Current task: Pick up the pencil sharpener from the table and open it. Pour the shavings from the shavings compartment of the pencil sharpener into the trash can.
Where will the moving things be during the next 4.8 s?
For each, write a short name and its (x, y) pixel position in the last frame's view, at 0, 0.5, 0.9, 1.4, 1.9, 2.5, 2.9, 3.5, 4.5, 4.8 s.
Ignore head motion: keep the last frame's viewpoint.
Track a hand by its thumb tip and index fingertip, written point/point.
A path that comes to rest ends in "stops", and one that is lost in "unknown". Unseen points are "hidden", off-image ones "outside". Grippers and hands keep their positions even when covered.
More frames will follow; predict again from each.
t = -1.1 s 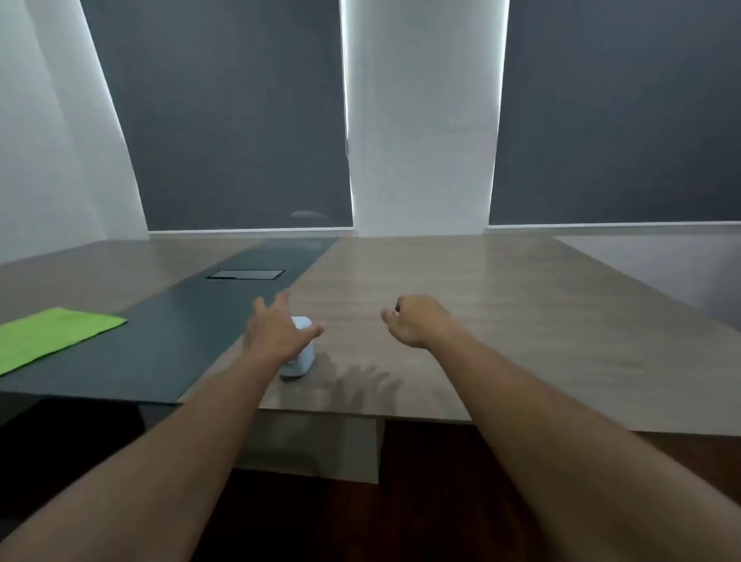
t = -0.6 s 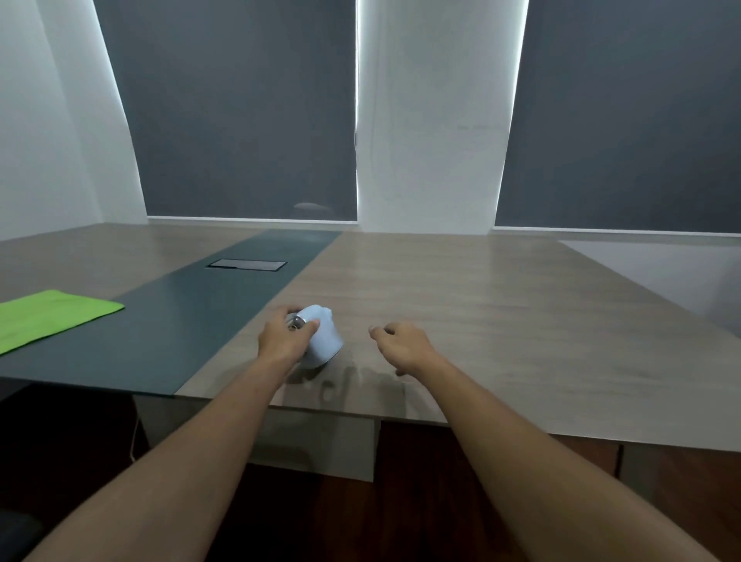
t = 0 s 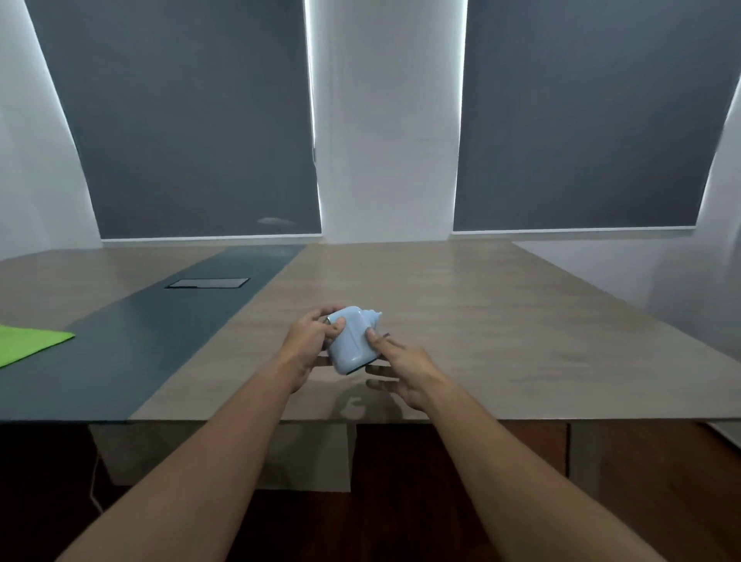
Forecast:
light blue pencil sharpener: (352, 338) (374, 344) (384, 351) (385, 345) stops
translucent shavings compartment: hidden (419, 349) (440, 350) (527, 336) outside outside outside outside outside outside
left hand: (344, 323)/(347, 310) (370, 334)/(370, 315) (392, 352)/(382, 322) (468, 318)/(435, 294) outside/(732, 448) outside outside outside outside outside
right hand: (365, 331)/(362, 342) (433, 334)/(439, 336) (448, 348)/(458, 343) (541, 333)/(548, 330) outside outside outside outside outside outside

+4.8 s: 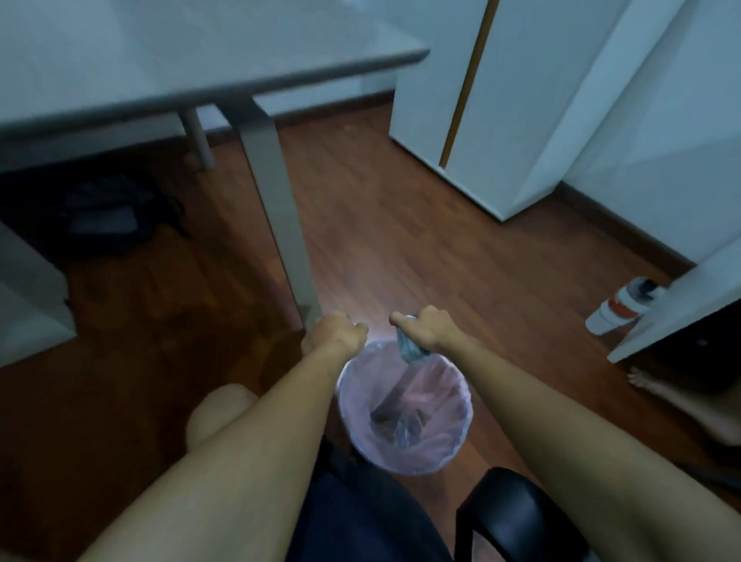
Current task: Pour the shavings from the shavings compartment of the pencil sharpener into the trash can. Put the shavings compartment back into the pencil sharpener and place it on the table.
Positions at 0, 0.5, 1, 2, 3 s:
translucent shavings compartment: (411, 342) (253, 94) outside outside hidden
left hand: (362, 322)/(347, 323) (159, 99)/(146, 97) outside outside unknown
right hand: (390, 315)/(411, 339) outside/(259, 65) outside outside outside

